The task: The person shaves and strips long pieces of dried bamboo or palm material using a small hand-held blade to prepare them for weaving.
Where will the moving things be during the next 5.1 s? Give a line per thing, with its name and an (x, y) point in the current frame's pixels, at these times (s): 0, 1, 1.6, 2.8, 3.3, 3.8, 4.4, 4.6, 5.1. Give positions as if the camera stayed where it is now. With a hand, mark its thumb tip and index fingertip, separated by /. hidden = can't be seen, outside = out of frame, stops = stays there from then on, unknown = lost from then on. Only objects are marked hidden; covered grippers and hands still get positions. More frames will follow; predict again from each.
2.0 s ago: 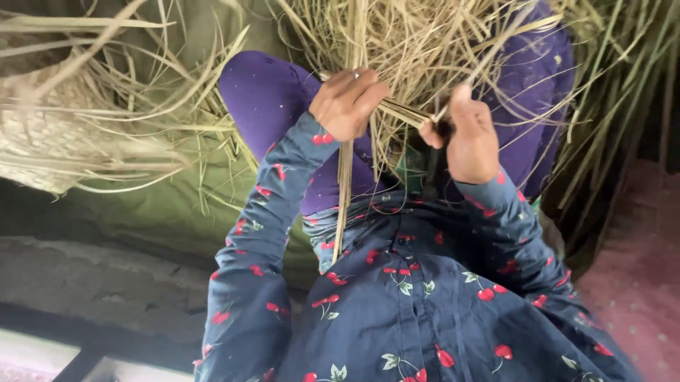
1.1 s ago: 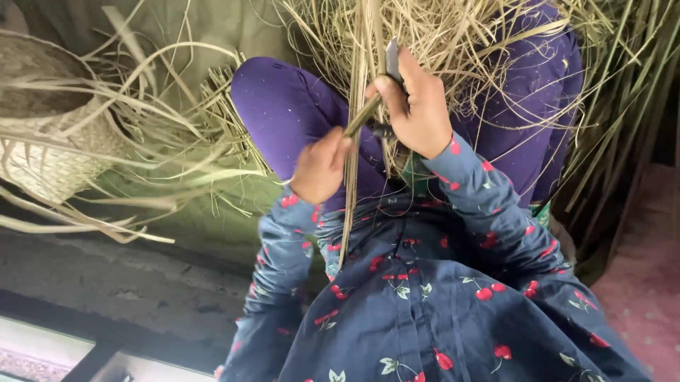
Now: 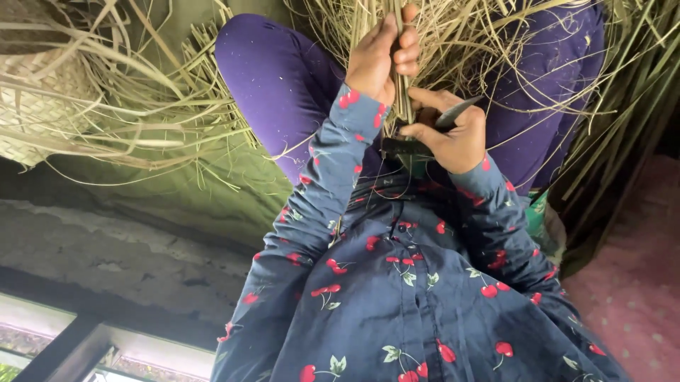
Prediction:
curved dark knife: (441, 123) (450, 71) (439, 86) (419, 70) (415, 68) (392, 125) (428, 164) (400, 172) (426, 155)
bundle of short palm strips: (402, 64) (373, 103) (371, 107) (369, 126) (326, 83) (375, 71) (398, 78) (407, 74) (422, 74)
long dried palm strip: hidden (486, 14) (511, 39) (523, 88) (472, 21) (425, 64) (404, 26) (414, 24) (438, 20)
left hand: (389, 16)/(412, 10) (367, 117)/(366, 121) (364, 116)/(358, 125) (370, 117)/(373, 135) (331, 93)/(343, 102) (375, 50)/(388, 65) (404, 27)/(413, 33) (412, 35)/(422, 44) (427, 55)/(446, 60)
right hand: (403, 133)/(410, 93) (452, 58)/(448, 78) (454, 65)/(430, 86) (413, 58)/(415, 67) (414, 76)/(409, 74) (393, 130)/(406, 150) (403, 188)/(433, 162) (375, 183)/(391, 151) (391, 153)/(419, 138)

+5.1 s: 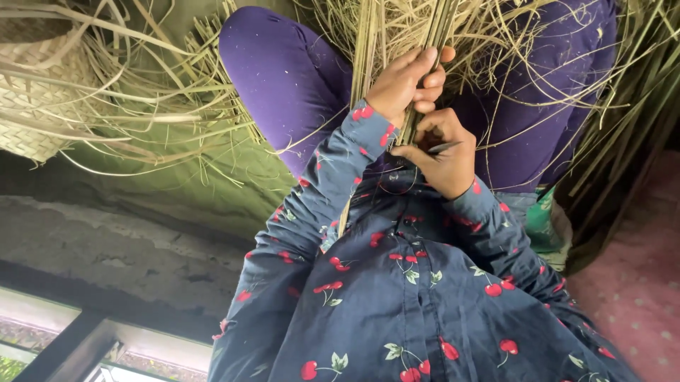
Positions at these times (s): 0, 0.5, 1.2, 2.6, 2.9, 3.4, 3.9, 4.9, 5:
curved dark knife: (430, 152) (475, 76) (464, 76) (416, 47) (448, 46) (412, 112) (414, 163) (424, 128) (427, 123)
bundle of short palm strips: (427, 70) (399, 80) (398, 100) (381, 87) (358, 59) (380, 58) (373, 47) (399, 67) (398, 68)
long dried palm strip: (444, 16) (441, 16) (518, 29) hidden outside (418, 47) (414, 34) (406, 10) (411, 11)
left hand: (433, 51)/(451, 56) (396, 98)/(406, 107) (391, 116)/(393, 106) (379, 101)/(366, 94) (362, 57)/(371, 73) (378, 24)/(390, 37) (362, 8)/(373, 10) (402, 38)/(420, 34) (402, 44)/(419, 45)
right hand: (395, 150)/(424, 134) (480, 58)/(478, 25) (479, 46)/(447, 74) (428, 42)/(417, 34) (427, 44)/(431, 50) (408, 115)/(406, 108) (399, 178)/(400, 166) (389, 145)/(403, 127) (391, 145)/(409, 122)

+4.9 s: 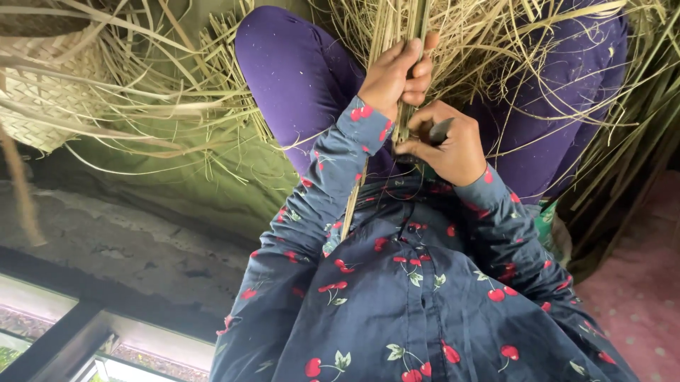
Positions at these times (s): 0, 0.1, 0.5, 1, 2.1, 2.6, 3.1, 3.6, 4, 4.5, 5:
curved dark knife: (436, 134) (438, 129) (486, 79) (481, 73) (496, 127) (530, 73) (505, 89) (493, 53) (537, 78) (447, 108) (469, 101)
bundle of short palm strips: (412, 72) (412, 73) (409, 80) (398, 92) (420, 105) (399, 89) (411, 99) (418, 143) (385, 85) (408, 62) (390, 60)
long dried palm strip: (423, 16) (428, 17) (454, 22) (496, 26) (497, 59) (602, 57) (553, 27) (505, 39) (548, 39) (462, 37) (404, 3)
left hand: (417, 43)/(436, 40) (417, 50)/(434, 51) (410, 90)/(423, 99) (395, 102)/(402, 116) (410, 106)/(408, 100) (391, 107)/(393, 97) (401, 121)/(402, 133) (391, 148)/(404, 137) (384, 96)/(382, 102) (415, 53)/(428, 57) (395, 45)/(408, 38)
right hand: (399, 149)/(415, 132) (401, 149)/(421, 127) (501, 34)/(482, 41) (483, 47)/(463, 78) (499, 85)/(483, 114) (511, 49)/(509, 58) (537, 33)/(522, 36) (473, 56)/(469, 63) (540, 34)/(543, 33) (411, 103)/(432, 75) (416, 127)/(454, 78)

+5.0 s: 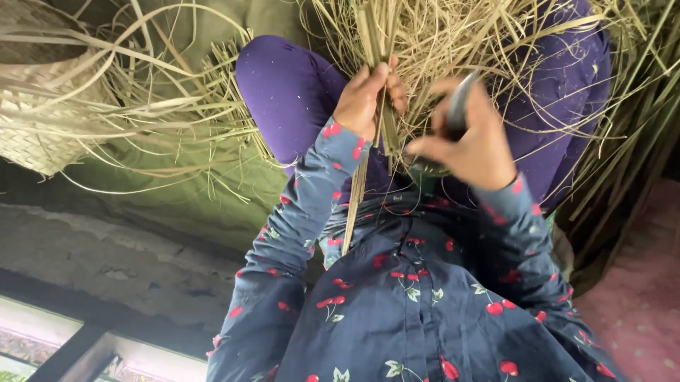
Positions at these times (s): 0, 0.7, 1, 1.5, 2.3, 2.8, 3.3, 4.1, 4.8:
curved dark knife: (455, 119) (428, 150) (443, 121) (505, 112) (479, 99) (474, 97) (475, 148) (443, 140) (420, 134)
bundle of short palm strips: (380, 80) (389, 84) (391, 74) (400, 109) (408, 117) (410, 119) (414, 132) (396, 117) (355, 93)
long dried palm strip: (391, 27) (436, 36) (461, 41) (512, 51) (525, 78) (520, 76) hidden hidden hidden
left hand: (384, 66)/(397, 58) (389, 63)/(405, 60) (393, 87)/(410, 94) (388, 127)/(393, 135) (391, 134)/(390, 142) (396, 136)/(394, 148) (406, 140)/(401, 131) (397, 113)/(398, 134) (355, 75)/(364, 78)
right hand: (406, 145)/(439, 97) (387, 164)/(396, 146) (441, 132)/(435, 111) (537, 48)/(526, 60) (497, 84)/(480, 113) (488, 87)/(474, 113) (489, 105)/(480, 135) (479, 83)/(476, 97) (397, 143)/(407, 119)

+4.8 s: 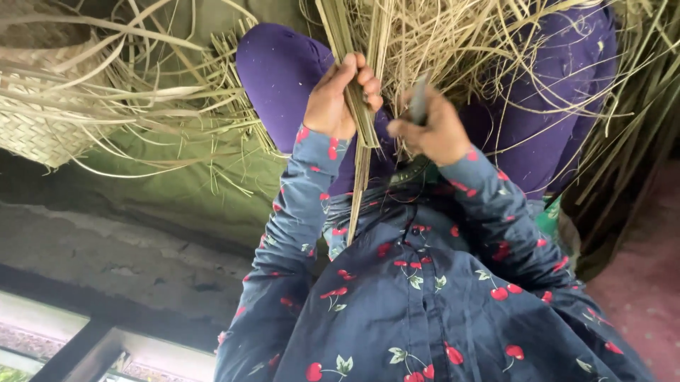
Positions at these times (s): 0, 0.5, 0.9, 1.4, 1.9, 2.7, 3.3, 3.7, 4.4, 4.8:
curved dark knife: (418, 117) (437, 109) (445, 127) (457, 106) (455, 96) (419, 87) (403, 88) (403, 83) (409, 117) (410, 139)
bundle of short palm strips: (350, 76) (397, 78) (393, 78) (382, 80) (379, 106) (356, 112) (340, 113) (353, 113) (363, 78) (387, 64)
long dried palm strip: hidden hidden hidden hidden (517, 37) (487, 29) (428, 27) (433, 28) (415, 52) (404, 58)
left hand: (349, 58)/(358, 61) (395, 52)/(408, 41) (391, 43)/(403, 30) (387, 88)/(400, 94) (360, 116)/(366, 100) (335, 107)/(339, 99) (322, 130)/(317, 123) (325, 126)/(322, 122) (366, 56)/(380, 53) (395, 35)/(403, 39)
right hand: (395, 127)/(404, 102) (408, 108)/(407, 81) (407, 147)/(410, 106) (458, 99)/(450, 84) (465, 73)/(436, 94) (423, 63)/(410, 98) (386, 60)/(382, 69) (384, 72)/(383, 79) (397, 125)/(409, 133) (395, 145)/(401, 157)

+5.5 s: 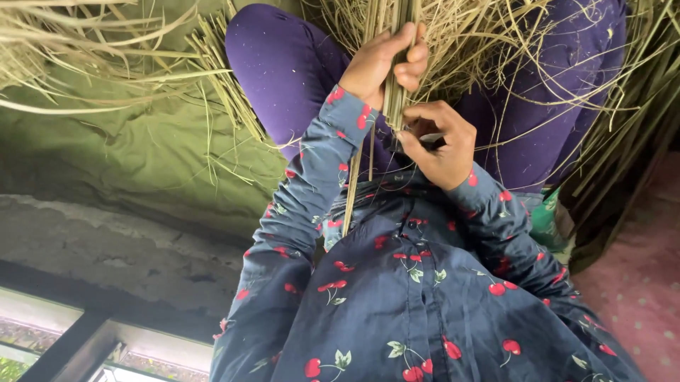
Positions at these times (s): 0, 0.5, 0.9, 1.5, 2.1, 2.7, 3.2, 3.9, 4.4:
curved dark knife: (430, 141) (432, 111) (450, 55) (442, 83) (450, 85) (459, 81) (448, 81) (429, 57) (452, 63)
bundle of short palm strips: (398, 62) (374, 59) (373, 97) (372, 111) (368, 105) (377, 103) (373, 114) (375, 102) (371, 88)
long dried palm strip: hidden hidden (473, 31) (501, 33) (451, 37) (444, 48) (435, 46) (447, 24) (480, 16)
left hand: (410, 30)/(424, 30) (383, 71)/(394, 71) (355, 112)/(354, 98) (358, 112)/(360, 99) (365, 125)/(357, 109) (380, 130)/(384, 116) (380, 134)/(367, 117) (361, 124)/(353, 114) (352, 99)/(350, 91)
right hand: (400, 135)/(407, 115) (430, 118)/(424, 98) (443, 52)/(429, 64) (451, 63)/(435, 102) (437, 49)/(430, 65) (444, 41)/(438, 53) (431, 39)/(423, 54) (435, 60)/(428, 57) (445, 68)/(447, 81)

